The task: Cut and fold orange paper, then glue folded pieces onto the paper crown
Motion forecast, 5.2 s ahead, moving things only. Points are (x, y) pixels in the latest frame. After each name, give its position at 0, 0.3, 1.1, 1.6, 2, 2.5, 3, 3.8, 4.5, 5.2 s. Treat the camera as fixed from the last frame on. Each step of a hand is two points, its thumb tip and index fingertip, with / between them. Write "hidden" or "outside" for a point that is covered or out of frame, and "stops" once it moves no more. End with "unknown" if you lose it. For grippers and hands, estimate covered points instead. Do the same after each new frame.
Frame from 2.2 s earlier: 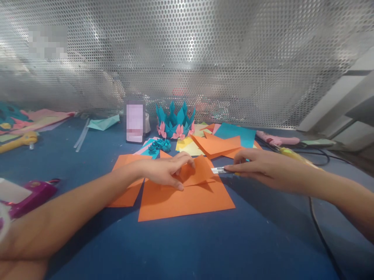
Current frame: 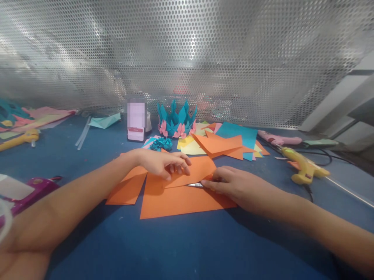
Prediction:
yellow and black utility knife: (214, 186) (213, 186) (207, 188) (202, 188) (201, 192) (233, 161) (241, 165) stops
orange paper folded into a triangle: (194, 171) (194, 171) (195, 172) (194, 172) (194, 172) (195, 171) (205, 176) (223, 136) (228, 142) (228, 142)
orange paper strip: hidden hidden hidden hidden hidden (198, 165) (179, 155) (174, 149) (139, 182) (128, 192)
orange paper sheet: (187, 198) (187, 198) (187, 198) (187, 198) (187, 198) (187, 198) (187, 198) (187, 198) (187, 198) (183, 185)
left hand: (169, 180)/(190, 177) (170, 179)/(190, 177) (168, 175)/(190, 176) (168, 175)/(190, 177) (175, 178)/(192, 171) (184, 187)/(193, 163) (194, 178)/(195, 166) (160, 142)/(164, 145) (137, 182)/(149, 168) (183, 187)/(191, 158)
right hand: (220, 188)/(201, 184) (216, 189)/(201, 186) (217, 190)/(196, 185) (211, 191)/(192, 187) (213, 193)/(193, 189) (231, 161)/(223, 157) (217, 184)/(216, 179) (246, 151)/(234, 148) (225, 213)/(204, 179) (218, 201)/(206, 172)

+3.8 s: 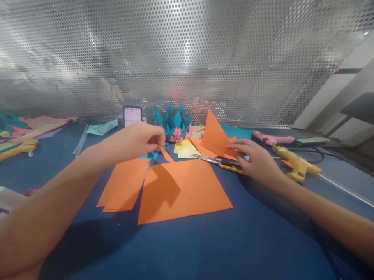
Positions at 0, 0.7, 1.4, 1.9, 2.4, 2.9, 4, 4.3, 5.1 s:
orange paper strip: (165, 153) (134, 187) (122, 198) stops
orange paper sheet: (183, 189) (183, 189) (177, 189) (177, 190) (181, 188) (196, 161) (191, 179) stops
left hand: (154, 147)/(158, 150) (132, 187)/(144, 173) (177, 190)/(185, 161) (184, 188)/(187, 155) (184, 170)/(194, 160) (186, 158)/(193, 141) (170, 191)/(164, 179) (167, 186)/(170, 181) (164, 182)/(174, 193)
right hand: (237, 152)/(226, 150) (219, 214)/(199, 181) (212, 203)/(200, 175) (211, 187)/(203, 186) (210, 180)/(206, 157) (220, 160)/(213, 153) (214, 183)/(202, 186) (212, 187)/(198, 189) (212, 196)/(194, 196)

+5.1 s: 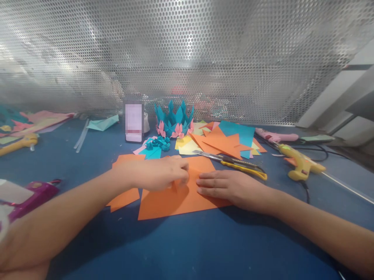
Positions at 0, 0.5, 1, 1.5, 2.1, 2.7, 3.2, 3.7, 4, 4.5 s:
orange paper sheet: (193, 177) (192, 177) (192, 177) (192, 177) (194, 178) (195, 178) (194, 178) (209, 177) (211, 176) (216, 196)
right hand: (214, 192)/(196, 193) (214, 194)/(198, 193) (214, 194)/(197, 194) (213, 194)/(197, 194) (216, 194)/(196, 193) (211, 194)/(198, 192) (213, 185)/(202, 188) (215, 178)/(202, 167) (215, 173)/(212, 170) (219, 170)/(211, 175)

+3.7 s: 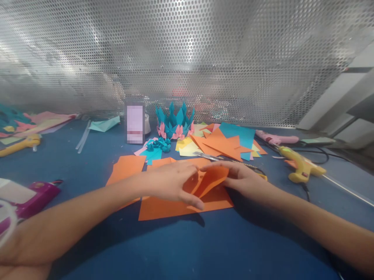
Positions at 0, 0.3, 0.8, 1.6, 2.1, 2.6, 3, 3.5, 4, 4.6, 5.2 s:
orange paper sheet: (209, 179) (211, 177) (216, 198) (210, 193) (210, 192) (210, 192) (210, 191) (209, 191) (207, 188) (205, 192) (203, 197)
left hand: (205, 208)/(196, 186) (205, 195)/(200, 186) (203, 159)/(202, 162) (203, 168)/(203, 158) (202, 167)/(205, 164) (204, 177)/(209, 162) (204, 178)/(208, 158) (203, 175)/(207, 157) (203, 172)/(207, 156) (200, 160)/(202, 173) (204, 170)/(202, 183)
right hand: (216, 179)/(202, 169) (215, 175)/(213, 172) (219, 172)/(211, 176) (200, 163)/(194, 164) (201, 165)/(194, 165) (200, 164)/(194, 163) (200, 162)/(194, 161) (199, 161)/(194, 162) (199, 159)/(194, 161) (203, 155)/(204, 169) (202, 159)/(197, 163)

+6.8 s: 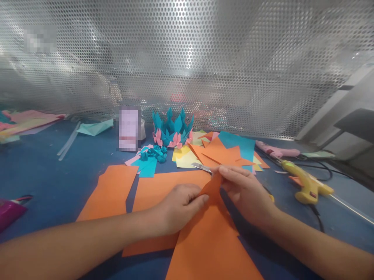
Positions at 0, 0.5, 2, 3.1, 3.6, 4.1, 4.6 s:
orange paper sheet: (209, 236) (209, 235) (210, 232) (175, 200) (186, 196) (183, 204) (177, 188)
left hand: (207, 197)/(199, 211) (211, 194)/(206, 209) (200, 183)/(191, 198) (169, 140)/(163, 148) (168, 139)/(162, 146) (171, 143)/(165, 147) (159, 138)/(156, 143)
right hand: (218, 168)/(214, 170) (213, 172)/(215, 180) (204, 180)/(210, 185) (201, 188)/(208, 196) (211, 185)/(223, 193) (212, 195)/(219, 200) (219, 182)/(220, 185)

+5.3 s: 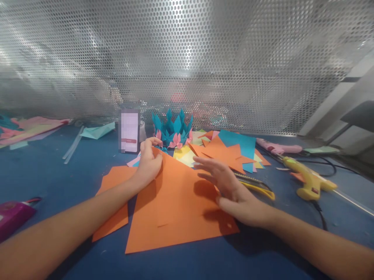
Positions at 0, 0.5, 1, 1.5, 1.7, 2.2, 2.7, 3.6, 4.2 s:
orange paper sheet: (179, 193) (178, 203) (178, 205) (180, 200) (182, 197) (181, 188) (182, 184) stops
left hand: (159, 157)/(160, 145) (163, 162)/(171, 156) (163, 163)/(174, 156) (171, 172)/(186, 174) (178, 181)/(193, 186) (186, 178)/(187, 186) (176, 183)/(173, 183) (173, 185)/(172, 183) (173, 185)/(175, 191)
right hand: (223, 201)/(204, 164) (211, 257)/(187, 212) (208, 236)/(196, 214) (206, 216)/(198, 211) (210, 213)/(194, 216) (205, 183)/(200, 186) (203, 181)/(201, 165) stops

